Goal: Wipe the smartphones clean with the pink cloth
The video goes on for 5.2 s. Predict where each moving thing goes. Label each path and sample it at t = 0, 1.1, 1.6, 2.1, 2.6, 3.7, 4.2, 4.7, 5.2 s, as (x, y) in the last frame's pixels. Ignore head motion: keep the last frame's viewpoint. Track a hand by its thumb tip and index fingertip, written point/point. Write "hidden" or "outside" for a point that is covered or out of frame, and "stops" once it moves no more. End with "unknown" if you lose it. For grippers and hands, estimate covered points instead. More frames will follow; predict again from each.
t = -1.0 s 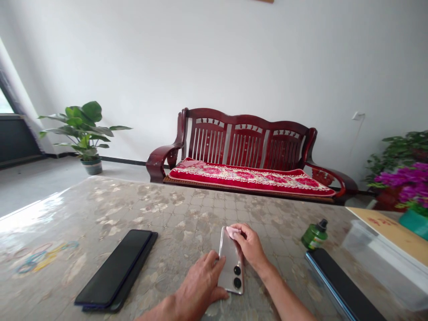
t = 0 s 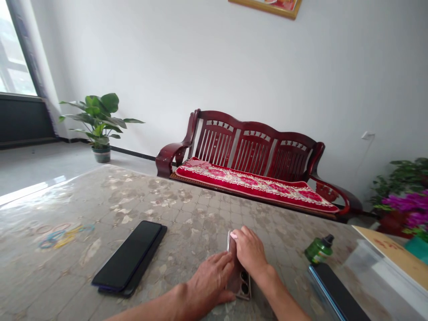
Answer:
small pink cloth: (233, 235) (237, 239) (240, 241) (244, 244) (245, 243) (238, 245) (233, 237) (231, 234) (232, 232)
left hand: (233, 308)/(237, 272) (233, 301)/(236, 272) stops
right hand: (236, 235)/(233, 240) (242, 240)/(237, 244) (245, 241)/(239, 244) (248, 244)/(242, 247) (248, 242)/(242, 245) (243, 245)/(237, 249) (237, 236)/(232, 240) (235, 233)/(230, 236) (236, 233)/(230, 236)

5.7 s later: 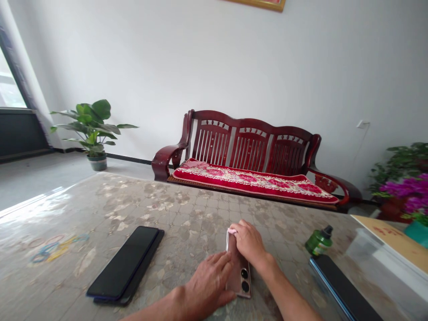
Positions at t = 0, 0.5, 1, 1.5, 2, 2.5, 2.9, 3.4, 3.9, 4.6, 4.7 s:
small pink cloth: (232, 230) (235, 230) (239, 233) (242, 236) (244, 242) (245, 244) (240, 236) (232, 234) (227, 232) (230, 239) (232, 248)
right hand: (236, 231)/(231, 234) (238, 231)/(234, 236) (243, 233)/(238, 237) (246, 235)/(240, 239) (247, 240)/(241, 244) (246, 244)/(242, 250) (242, 235)/(239, 241) (234, 233)/(231, 238) (229, 232)/(226, 238) (232, 237)/(228, 243) (234, 245)/(231, 252)

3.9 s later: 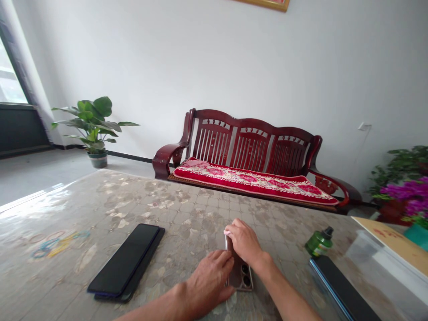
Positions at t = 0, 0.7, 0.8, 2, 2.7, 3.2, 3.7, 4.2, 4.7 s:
small pink cloth: (227, 232) (231, 238) (232, 247) (244, 241) (241, 250) (234, 250) (229, 237) (229, 238) (232, 243)
left hand: (231, 290)/(236, 272) (231, 290)/(235, 272) (231, 288)/(237, 270) (232, 289)/(234, 273) (235, 284)/(238, 272) (236, 285)/(236, 281) (233, 290)/(232, 285) stops
right hand: (229, 232)/(227, 237) (233, 236)/(229, 242) (235, 244)/(231, 251) (246, 241)/(240, 245) (245, 249)/(241, 256) (238, 248)/(234, 256) (231, 236)/(228, 243) (232, 236)/(228, 242) (235, 242)/(231, 248)

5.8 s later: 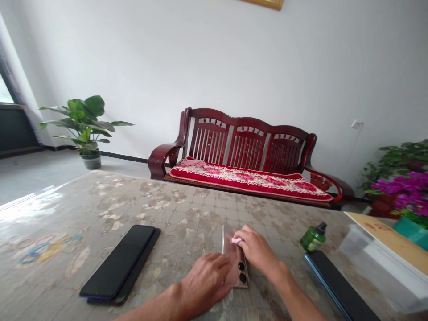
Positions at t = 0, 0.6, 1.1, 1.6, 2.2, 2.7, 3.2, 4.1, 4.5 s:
small pink cloth: (236, 240) (240, 240) (240, 252) (235, 254) (228, 251) (228, 254) (237, 253) (244, 251) (243, 252)
left hand: (230, 284)/(229, 281) (228, 285)/(230, 280) (230, 286)/(232, 279) (231, 283)/(232, 280) (231, 288)/(229, 283) (231, 287)/(228, 284) (232, 287)/(229, 285) (229, 278)/(225, 286) (217, 250)/(232, 249)
right hand: (239, 240)/(234, 244) (239, 240)/(236, 243) (242, 252)/(238, 257) (238, 255)/(234, 259) (231, 252)/(225, 256) (231, 253)/(225, 259) (238, 253)/(235, 259) (240, 254)/(238, 255) (240, 256)/(238, 256)

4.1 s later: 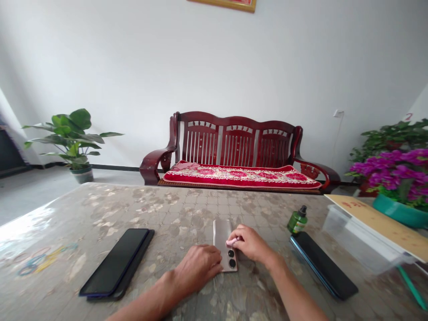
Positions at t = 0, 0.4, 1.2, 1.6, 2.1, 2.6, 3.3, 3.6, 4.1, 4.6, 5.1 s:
rose-gold smartphone: (225, 245) (224, 247) (223, 249) (215, 240) (210, 237) stops
small pink cloth: (233, 241) (232, 242) (231, 238) (235, 237) (227, 232) (223, 231) (225, 233) (220, 237) stops
left hand: (219, 265)/(215, 273) (208, 243)/(222, 240) (205, 247)/(222, 229) (198, 249)/(206, 231) (206, 250)/(205, 233) (206, 250)/(206, 234) (205, 250)/(203, 235) (205, 249)/(205, 233) (195, 251)/(205, 238) (194, 255)/(206, 242) (193, 254)/(205, 242)
right hand: (230, 244)/(227, 245) (229, 246)/(228, 246) (228, 240)/(227, 242) (233, 239)/(232, 242) (231, 234)/(225, 237) (227, 231)/(221, 236) (230, 234)/(223, 236) (224, 237)/(219, 241) stops

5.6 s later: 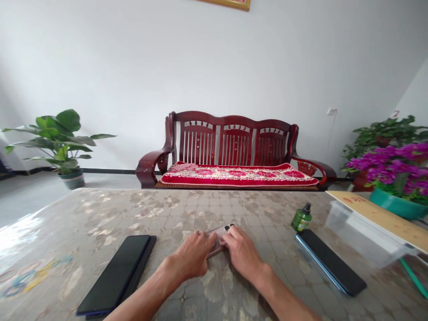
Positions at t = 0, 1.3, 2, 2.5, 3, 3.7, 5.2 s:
rose-gold smartphone: (214, 243) (220, 240) (221, 237) (219, 241) (220, 240) (219, 240) (221, 237)
small pink cloth: (222, 242) (240, 226) (242, 216) (229, 226) (239, 220) (227, 226) (241, 215)
left hand: (200, 260)/(213, 244) (203, 259)/(216, 241) (209, 242)/(213, 241) (213, 244)/(212, 244) (213, 244)/(211, 245) (212, 242)/(211, 244) (211, 241)/(210, 243)
right hand: (228, 239)/(224, 245) (240, 226)/(236, 226) (242, 216)/(238, 216) (234, 228)/(228, 231) (244, 223)/(237, 225) (234, 227)/(227, 230) (245, 215)/(239, 214)

